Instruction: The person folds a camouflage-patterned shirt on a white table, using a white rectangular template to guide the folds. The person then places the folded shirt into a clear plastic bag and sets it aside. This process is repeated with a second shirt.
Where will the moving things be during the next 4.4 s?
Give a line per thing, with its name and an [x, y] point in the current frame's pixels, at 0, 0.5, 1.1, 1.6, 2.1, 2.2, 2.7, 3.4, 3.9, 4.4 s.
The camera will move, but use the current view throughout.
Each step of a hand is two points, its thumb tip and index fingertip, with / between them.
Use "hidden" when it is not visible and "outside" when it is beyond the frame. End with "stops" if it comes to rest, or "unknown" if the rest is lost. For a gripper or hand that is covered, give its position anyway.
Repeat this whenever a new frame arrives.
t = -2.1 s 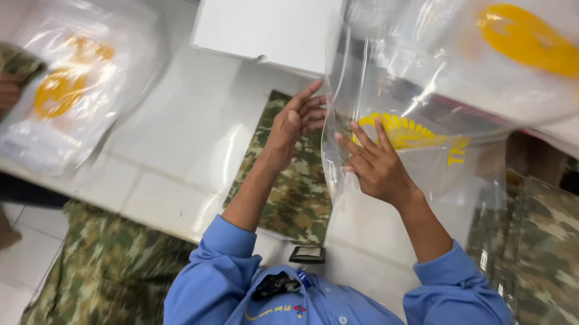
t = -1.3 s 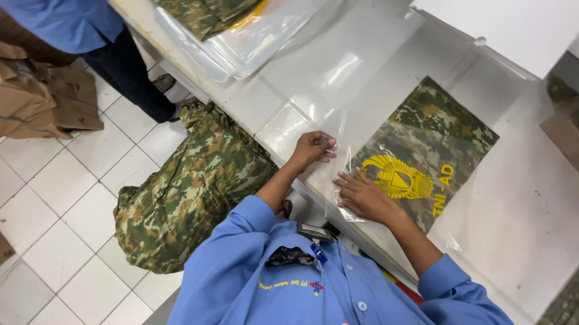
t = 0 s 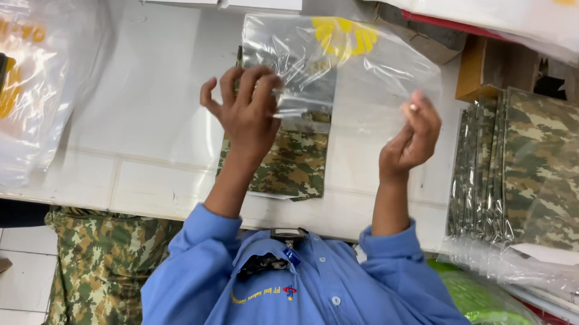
camouflage shirt: [282, 126] [282, 126] [282, 126] [261, 142] [264, 143] [264, 142] [280, 143] [278, 150] stops
clear plastic bag with yellow logo: [339, 72] [296, 60] [304, 38] [270, 58] [284, 54] [287, 50] [302, 48] [275, 58] [272, 141] [286, 155]
left hand: [255, 98]/[279, 89] [255, 98]/[243, 91] [250, 63]/[239, 51] [227, 87]/[201, 66] [225, 85]/[220, 84] [230, 81]/[228, 80] [251, 80]/[237, 80] [219, 116]/[225, 105] [213, 219]/[227, 207] [219, 164]/[211, 154]
right hand: [412, 122]/[405, 112] [336, 117]/[338, 113] [336, 82]/[343, 83] [304, 130]/[308, 131] [230, 73]/[230, 75] [232, 69]/[232, 71] [245, 69]/[244, 75] [324, 113]/[331, 114] [324, 218]/[330, 216] [336, 207]/[342, 198]

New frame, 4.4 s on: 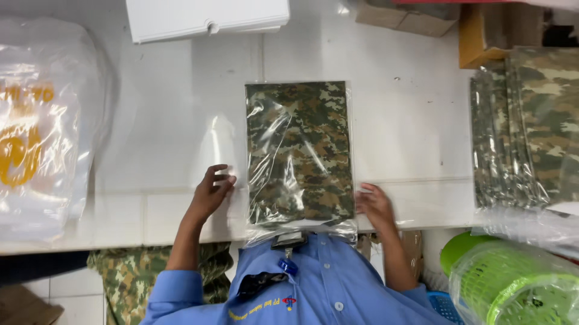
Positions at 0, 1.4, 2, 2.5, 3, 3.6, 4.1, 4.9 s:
camouflage shirt: [136, 284] [136, 284] outside outside outside outside outside [400, 219]
left hand: [237, 183]/[228, 173] [323, 241]/[326, 234] outside outside outside outside outside [238, 126]/[233, 131]

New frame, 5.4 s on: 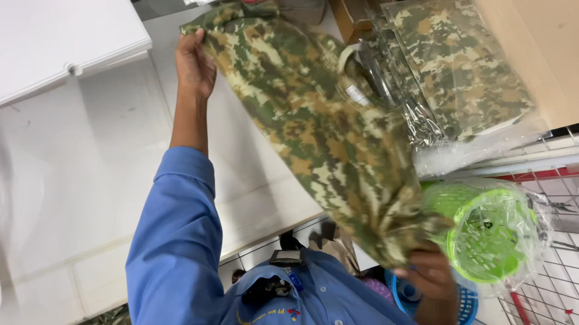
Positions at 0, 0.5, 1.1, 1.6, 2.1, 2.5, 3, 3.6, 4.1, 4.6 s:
camouflage shirt: [317, 126] [296, 123] [284, 122] [253, 133] [251, 146] [238, 154] [255, 149] [254, 121] [239, 130] [235, 136]
left hand: [202, 37]/[199, 36] [298, 79]/[288, 79] [151, 103]/[154, 96] [156, 154]/[126, 138] [164, 269]/[153, 273] [175, 119]/[157, 103] [174, 108]/[144, 91] [185, 216]/[154, 210] [137, 169]/[112, 166] [117, 172]/[115, 170]
right hand: [395, 278]/[398, 275] [323, 167]/[332, 157] [224, 213]/[214, 199] [235, 201]/[220, 187] [355, 154]/[362, 140] [332, 63]/[342, 54] [339, 61]/[348, 52] [341, 108]/[354, 99] [176, 23]/outside outside

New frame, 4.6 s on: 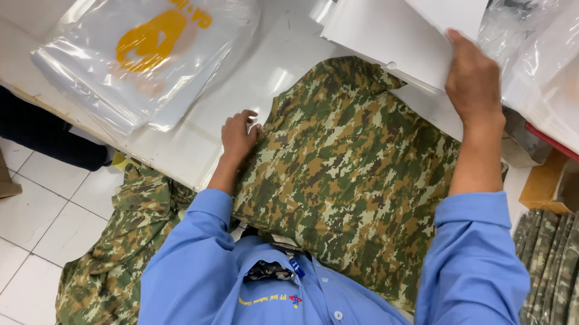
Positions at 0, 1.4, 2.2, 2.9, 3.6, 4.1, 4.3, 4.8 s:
camouflage shirt: [348, 172] [377, 181] [377, 179] [373, 187] [349, 202] [362, 175] [373, 178] [369, 154]
white cardboard template sheet: [448, 18] [334, 162] [326, 160] [311, 132] stops
left hand: [259, 129]/[259, 126] [241, 174]/[240, 170] [240, 174]/[240, 170] [233, 177]/[223, 169] [232, 251]/[211, 253] [282, 129]/[290, 139] [269, 141]/[263, 131] [243, 149]/[232, 146]
right hand: [462, 68]/[449, 46] [378, 184]/[407, 177] [373, 182]/[402, 175] [389, 203]/[417, 201] [426, 323]/outside [480, 254]/[466, 247] [445, 242]/[459, 246] [327, 143]/[342, 125]

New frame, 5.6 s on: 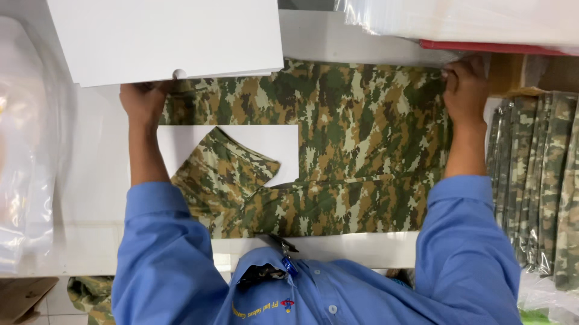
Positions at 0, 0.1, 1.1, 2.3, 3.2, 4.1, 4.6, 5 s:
camouflage shirt: [312, 149] [306, 153] [294, 184] [288, 188] [285, 183] [260, 186] stops
left hand: [172, 82]/[153, 85] [157, 126]/[141, 133] [199, 261]/[203, 270] [170, 201]/[169, 203] [167, 194]/[164, 193] [164, 210]/[142, 204] [156, 206]/[139, 212] [158, 203]/[144, 214]
right hand: [449, 79]/[448, 74] [466, 117]/[464, 117] [411, 157]/[418, 144] [177, 229]/[173, 227] outside [150, 204]/[144, 208] [149, 201]/[143, 197] [154, 189]/[150, 203]

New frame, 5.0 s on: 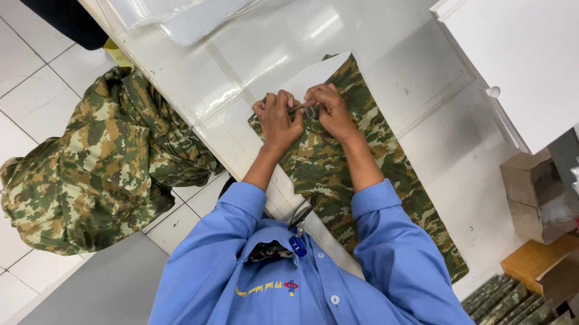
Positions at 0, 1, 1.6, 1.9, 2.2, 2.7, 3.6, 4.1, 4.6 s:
camouflage shirt: [357, 176] [377, 204] [376, 196] [389, 221] [343, 158] [346, 176] [367, 174] [419, 151] [405, 178]
white cardboard template sheet: [312, 76] [312, 76] [312, 76] [312, 76] [312, 76] [384, 109] hidden hidden [336, 219]
left hand: [302, 116]/[293, 112] [337, 182]/[341, 167] [345, 207]/[350, 178] [315, 186]/[314, 162] [258, 145]/[271, 134] [340, 111]/[337, 102] [358, 102]/[355, 95] [339, 209]/[338, 204] [337, 185]/[341, 177]
right hand: [316, 105]/[306, 110] [385, 207]/[422, 200] [442, 291]/[443, 297] [509, 301]/[558, 284] [330, 129]/[372, 83] [388, 208]/[389, 207] [387, 144]/[409, 142] [340, 195]/[338, 174] [469, 219]/[493, 207]

